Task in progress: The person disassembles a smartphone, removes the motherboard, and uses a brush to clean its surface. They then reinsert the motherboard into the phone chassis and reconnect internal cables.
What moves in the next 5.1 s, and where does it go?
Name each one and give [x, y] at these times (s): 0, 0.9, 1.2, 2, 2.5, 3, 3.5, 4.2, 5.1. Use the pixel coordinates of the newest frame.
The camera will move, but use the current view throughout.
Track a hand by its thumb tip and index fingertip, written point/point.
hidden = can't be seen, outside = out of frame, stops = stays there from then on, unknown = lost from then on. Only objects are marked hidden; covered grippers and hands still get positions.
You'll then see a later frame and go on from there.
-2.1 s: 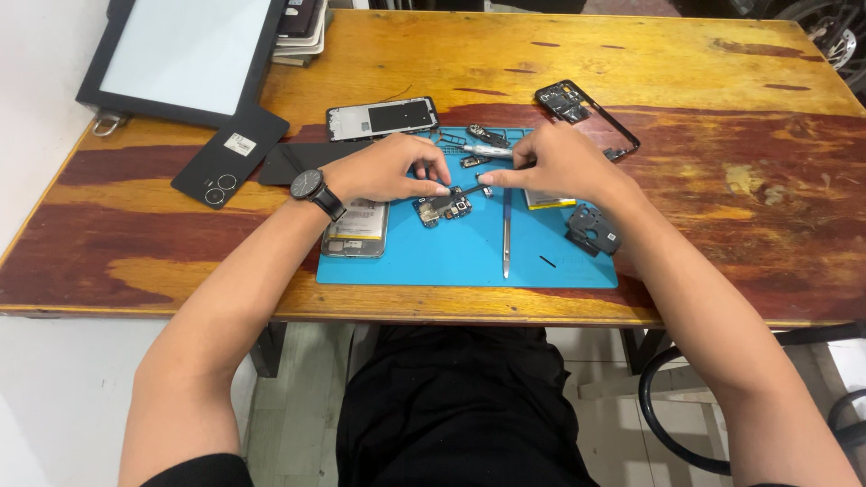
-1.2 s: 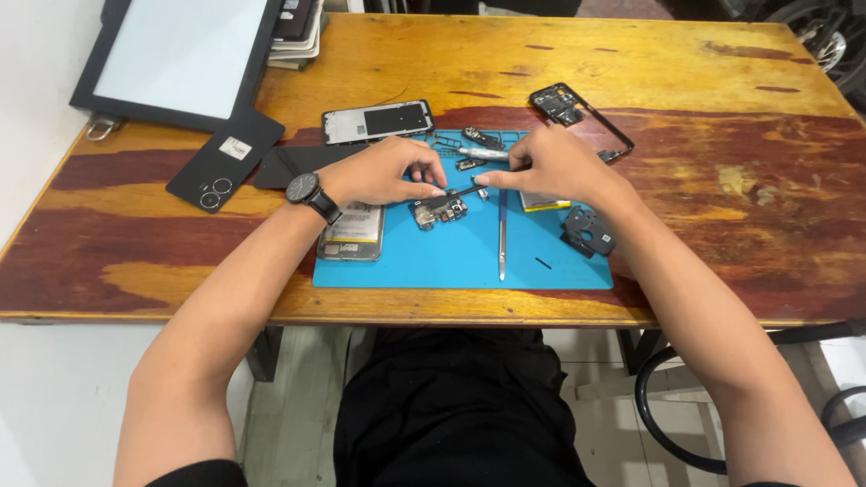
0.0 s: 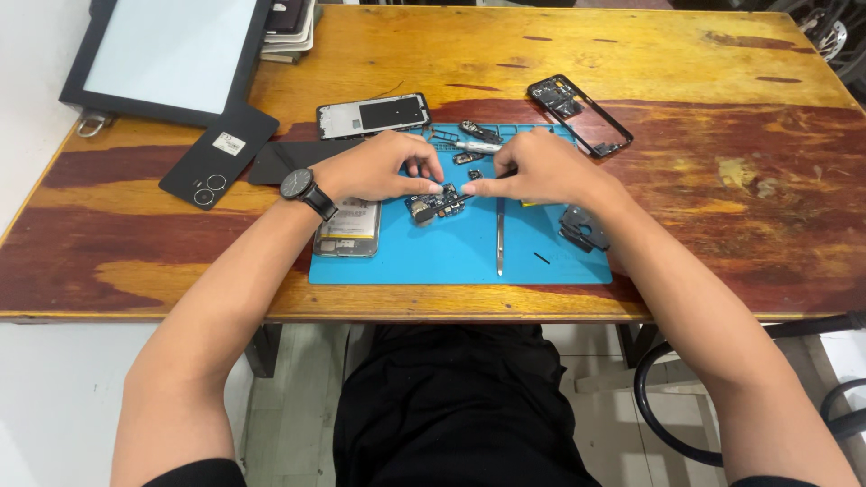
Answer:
black cleaning brush: [467, 196] [466, 194] [465, 187] [494, 177] [491, 177] [497, 174] [500, 173] [500, 174] [494, 155]
right hand: [471, 196]/[517, 194] [472, 190]/[528, 190] [472, 186]/[523, 189] [503, 170]/[544, 168] [498, 175]/[541, 173] [507, 171]/[552, 167] [511, 172]/[551, 167] [512, 174]/[552, 163] [505, 154]/[548, 149]

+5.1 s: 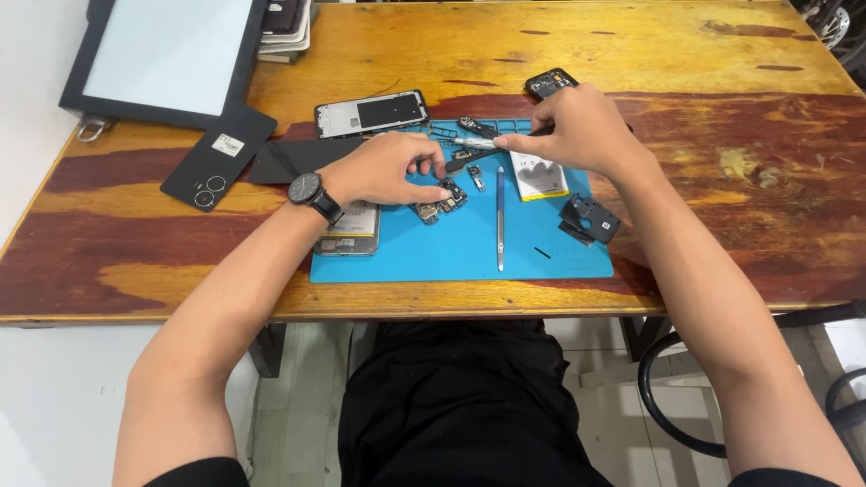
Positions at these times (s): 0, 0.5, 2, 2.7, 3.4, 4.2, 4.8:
black cleaning brush: [492, 150] [493, 160] [480, 165] [470, 179] [483, 169] [463, 178] [468, 177]
left hand: [444, 200]/[435, 182] [442, 204]/[433, 182] [436, 227]/[433, 180] [429, 234]/[432, 180] stops
right hand: [503, 150]/[547, 143] [502, 160]/[551, 153] [489, 166]/[537, 161] [477, 180]/[521, 169] [487, 168]/[528, 163] [472, 178]/[520, 176] [478, 179]/[522, 175]

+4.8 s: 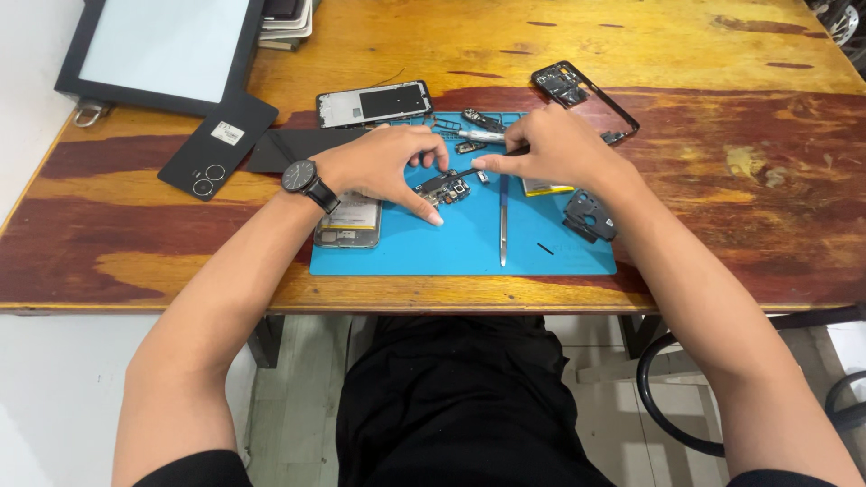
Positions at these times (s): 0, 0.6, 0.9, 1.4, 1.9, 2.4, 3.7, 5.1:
black cleaning brush: [472, 170] [487, 175] [481, 182] [487, 171] [462, 153] [459, 154] [504, 141] [491, 148]
left hand: [433, 227]/[437, 175] [433, 226]/[438, 174] [433, 225]/[438, 174] [435, 224]/[439, 174] [438, 218]/[437, 173] [438, 138]/[442, 164] [443, 171]/[450, 157] [444, 163]/[437, 173]
right hand: [482, 173]/[527, 169] [494, 174]/[531, 169] [492, 182]/[531, 175] [497, 169]/[537, 165] [491, 157]/[486, 138] [491, 147]/[481, 135] [505, 144]/[542, 131] [492, 146]/[520, 139]

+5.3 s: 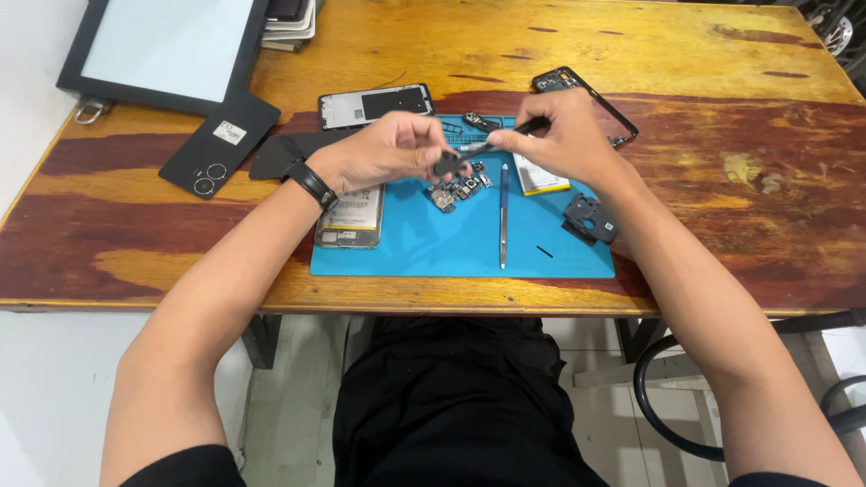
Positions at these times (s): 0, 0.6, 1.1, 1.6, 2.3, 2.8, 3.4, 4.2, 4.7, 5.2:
black cleaning brush: [491, 143] [497, 125] [488, 127] [490, 127] [502, 121] [508, 120] [493, 121] [497, 146] [472, 174] [485, 188]
small camera module: [440, 165] [435, 130] [431, 131] [433, 132] [436, 129] [439, 123] [430, 118] [394, 141] stops
left hand: [440, 157]/[445, 156] [426, 134]/[455, 119] [425, 137]/[452, 100] [429, 139]/[456, 109] [427, 136]/[450, 99] [433, 124]/[447, 117] [425, 100]/[417, 118] [406, 99]/[400, 97] [427, 172]/[426, 147] [372, 130]/[353, 81]
right hand: [494, 140]/[520, 138] [501, 120]/[527, 129] [496, 120]/[524, 132] [495, 122]/[523, 135] [508, 120]/[536, 130] [513, 116]/[546, 124] [499, 121]/[541, 118] [512, 145]/[534, 133] [491, 165]/[504, 154] [491, 168]/[506, 153]

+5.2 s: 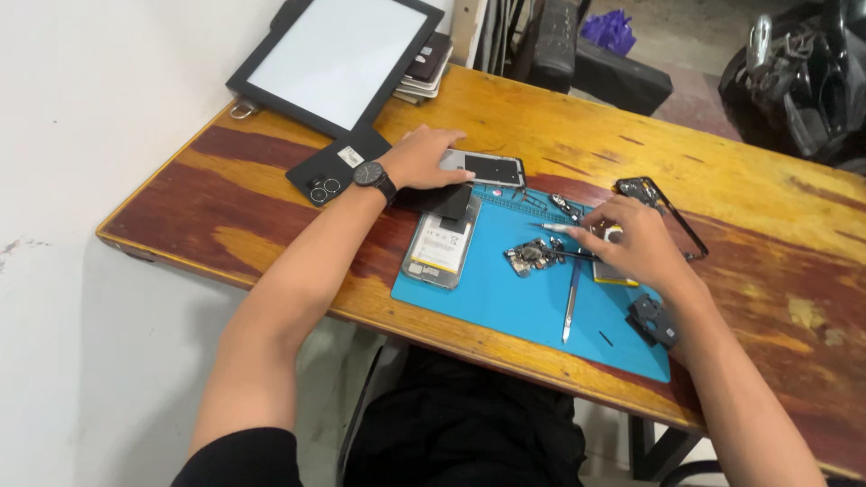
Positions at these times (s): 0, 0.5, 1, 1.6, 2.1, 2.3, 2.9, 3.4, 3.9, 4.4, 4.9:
silver and black phone chassis: [480, 169] [475, 165] [459, 71] [434, 66] [438, 65] [436, 63] [471, 99] [509, 136] [504, 144] [505, 147] [511, 148]
black phone display panel: [426, 198] [426, 198] [426, 198] [418, 205] [442, 181] [479, 181] [566, 193] [596, 190] [575, 160] [549, 169] [542, 169]
left hand: [467, 180]/[460, 136] [474, 184]/[458, 148] [461, 95]/[460, 93] [396, 54]/[459, 61] [390, 50]/[462, 60] [391, 49]/[459, 60] [441, 77]/[485, 99] [502, 139]/[515, 131] [491, 104]/[523, 150] [495, 109]/[523, 157] [506, 111]/[521, 153]
right hand: [572, 238]/[587, 229] [607, 211]/[617, 209] [590, 205]/[600, 202] [441, 238]/[466, 207] [452, 213]/[478, 187] [502, 187]/[507, 178] [577, 169]/[583, 146] [596, 178]/[596, 136] [535, 207]/[567, 155] [520, 227]/[529, 170] [519, 227]/[522, 169]

